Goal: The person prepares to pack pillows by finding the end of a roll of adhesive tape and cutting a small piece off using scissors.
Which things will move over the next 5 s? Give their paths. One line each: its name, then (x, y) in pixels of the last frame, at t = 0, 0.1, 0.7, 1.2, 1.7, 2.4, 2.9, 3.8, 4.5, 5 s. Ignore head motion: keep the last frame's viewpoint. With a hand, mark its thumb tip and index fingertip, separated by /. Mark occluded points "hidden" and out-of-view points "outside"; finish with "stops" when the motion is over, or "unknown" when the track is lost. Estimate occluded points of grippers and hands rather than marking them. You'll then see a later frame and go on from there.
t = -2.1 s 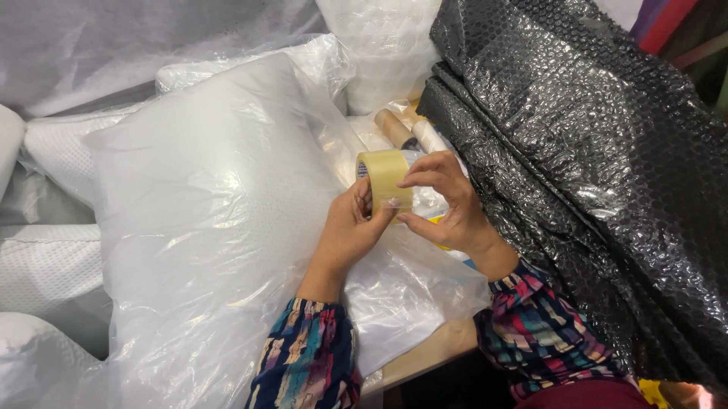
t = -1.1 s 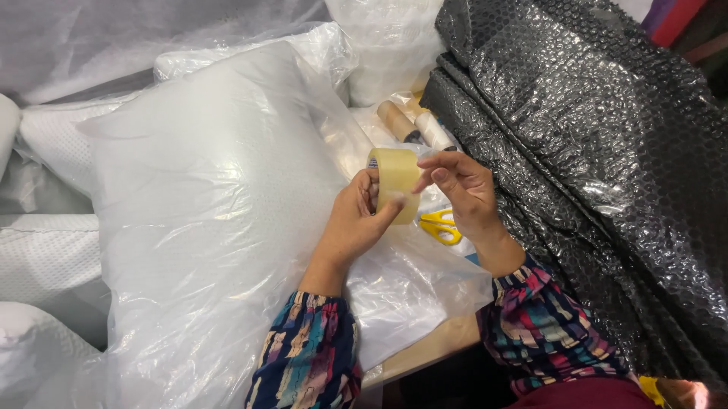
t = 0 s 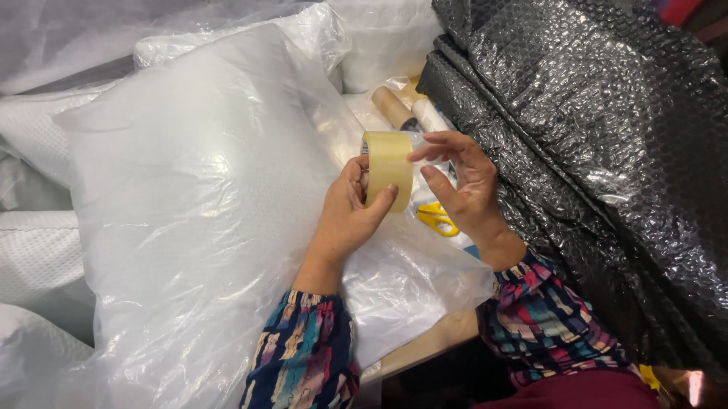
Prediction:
roll of clear yellowish adhesive tape: (388, 169) (388, 169) (388, 170) (391, 173) (394, 172) (381, 152) (381, 158) (378, 156) (386, 164) (390, 168)
left hand: (396, 189)/(385, 160) (394, 189)/(384, 160) (392, 189)/(386, 162) (395, 188)/(389, 162) (400, 184)/(393, 159) (401, 183)/(379, 145) (410, 198)/(384, 150) (402, 194)/(375, 149) (400, 198)/(381, 157) (405, 200)/(382, 158)
right hand: (421, 168)/(424, 137) (423, 170)/(431, 137) (413, 189)/(410, 175) (417, 183)/(414, 180) (420, 168)/(417, 171) (406, 178)/(413, 149) (413, 171)/(436, 141) (413, 180)/(429, 159) (401, 179)/(395, 177) (407, 181)/(402, 179)

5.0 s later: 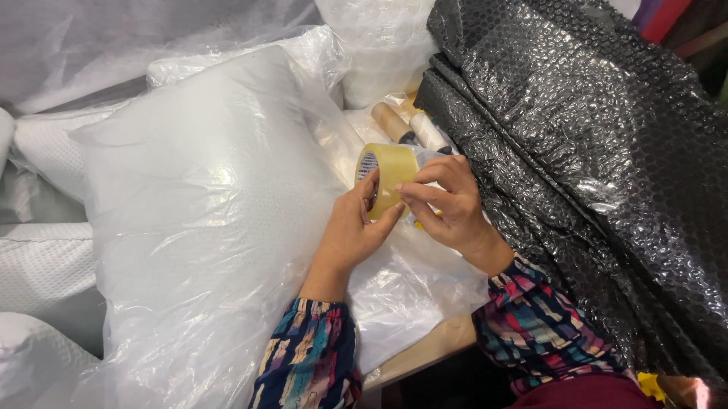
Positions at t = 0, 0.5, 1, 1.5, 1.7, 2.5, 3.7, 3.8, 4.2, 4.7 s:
roll of clear yellowish adhesive tape: (388, 178) (412, 214) (400, 171) (385, 161) (380, 163) (382, 165) stops
left hand: (402, 209)/(380, 169) (402, 235)/(411, 196) (383, 183)/(369, 168) (405, 195)/(369, 158) (400, 197)/(364, 163) (395, 200)/(376, 161) (397, 205)/(382, 161) stops
right hand: (403, 191)/(398, 189) (424, 191)/(397, 185) (430, 158)/(425, 133) (406, 176)/(422, 152) (394, 192)/(413, 164) (401, 198)/(391, 191) (397, 198)/(411, 203) (396, 200)/(411, 205) (411, 192)/(410, 176) (399, 192)/(401, 191)

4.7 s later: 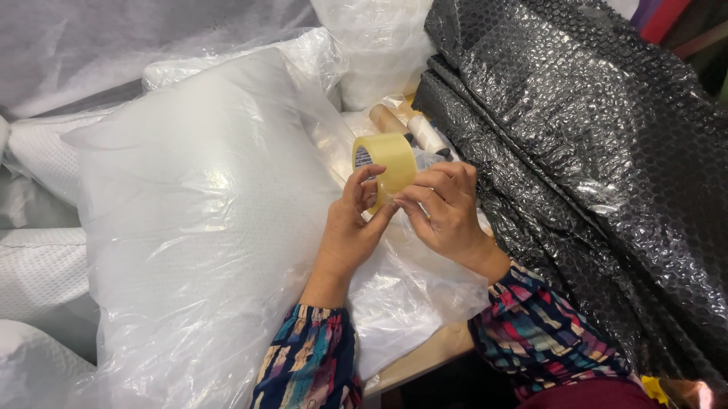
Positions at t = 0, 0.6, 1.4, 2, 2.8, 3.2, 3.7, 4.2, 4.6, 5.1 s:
roll of clear yellowish adhesive tape: (384, 169) (389, 181) (394, 198) (389, 195) (389, 194) (393, 197) (400, 202) (402, 212) stops
left hand: (397, 208)/(380, 168) (397, 208)/(385, 168) (399, 209)/(394, 182) (397, 210)/(393, 177) (398, 210)/(394, 176) (402, 212)/(396, 179) (402, 215)/(400, 188) (403, 211)/(399, 196) (404, 208)/(397, 196) (402, 200)/(405, 187)
right hand: (397, 195)/(399, 194) (410, 195)/(405, 195) (401, 204)/(400, 186) (400, 203)/(394, 183) (405, 194)/(394, 190) (408, 199)/(409, 172) (414, 196)/(427, 156) (416, 195)/(433, 151) (420, 190)/(444, 136) (410, 194)/(396, 181)

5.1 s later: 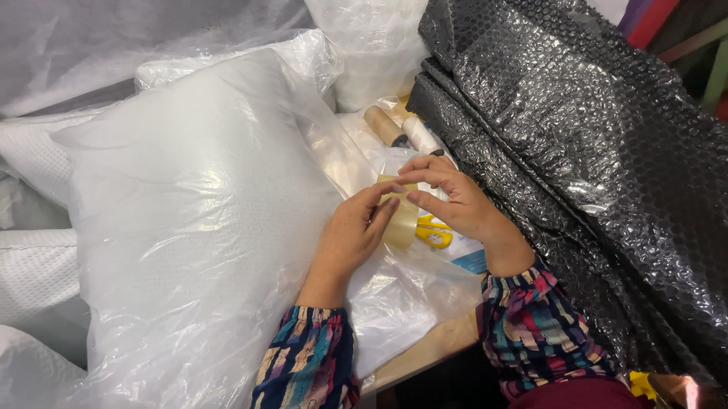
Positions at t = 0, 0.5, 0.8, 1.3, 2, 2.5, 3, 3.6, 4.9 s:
left hand: (399, 199)/(402, 186) (401, 201)/(396, 196) (404, 201)/(401, 194) (403, 202)/(399, 193) (405, 222)/(391, 188) (409, 233)/(399, 189) (399, 209)/(383, 183) (400, 217)/(405, 223) (387, 202)/(390, 179)
right hand: (406, 194)/(392, 181) (406, 200)/(406, 194) (410, 207)/(418, 183) (408, 192)/(407, 188) (414, 192)/(403, 174) (418, 184)/(407, 171) (419, 192)/(396, 186) (420, 200)/(394, 190) (435, 232)/(432, 220)

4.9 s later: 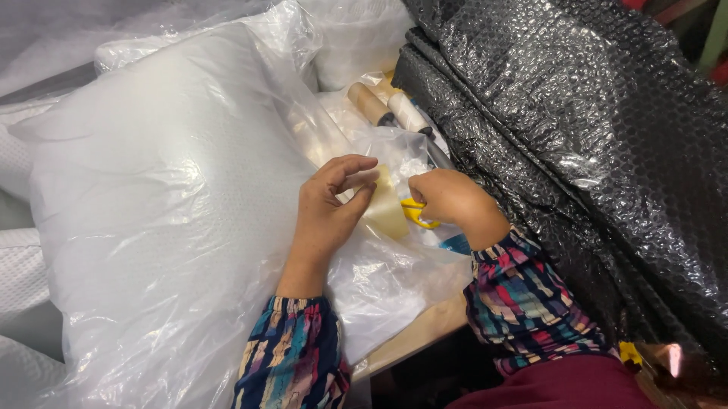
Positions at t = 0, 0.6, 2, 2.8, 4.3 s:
yellow-handled scissors: (414, 210) (424, 174) (425, 186) (424, 188) (419, 191)
left hand: (373, 187)/(375, 162) (371, 183)/(367, 164) (384, 194)/(387, 175) (385, 195)/(389, 177) (387, 198)/(392, 182)
right hand: (425, 214)/(422, 203) (445, 188)/(430, 166) (451, 205)/(431, 176) (449, 203)/(430, 177) (442, 203)/(424, 180)

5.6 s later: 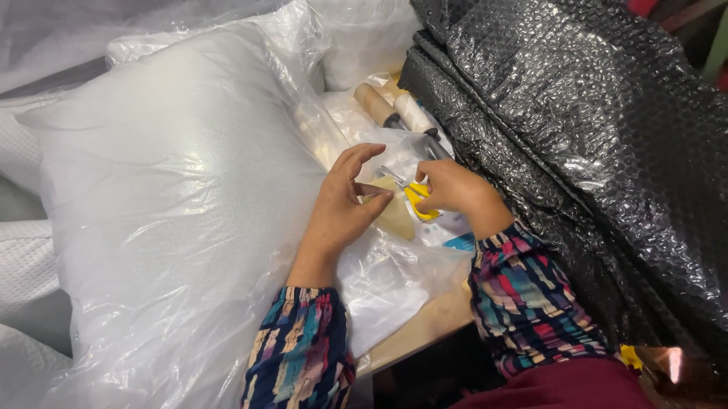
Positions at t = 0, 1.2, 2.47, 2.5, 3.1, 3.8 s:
roll of clear yellowish adhesive tape: (392, 209) (395, 205) (398, 200) (398, 198) (407, 165) hidden
yellow-handled scissors: (411, 191) (425, 206) stops
left hand: (389, 195)/(382, 146) (388, 190)/(370, 146) (383, 176)/(358, 131) (383, 176)/(358, 131) (385, 163)/(361, 121) (375, 191)/(355, 121)
right hand: (421, 210)/(419, 182) (408, 218)/(410, 216) (412, 201)/(404, 198) (413, 197)/(403, 193) (428, 161)/(426, 131) (377, 218)/(364, 191)

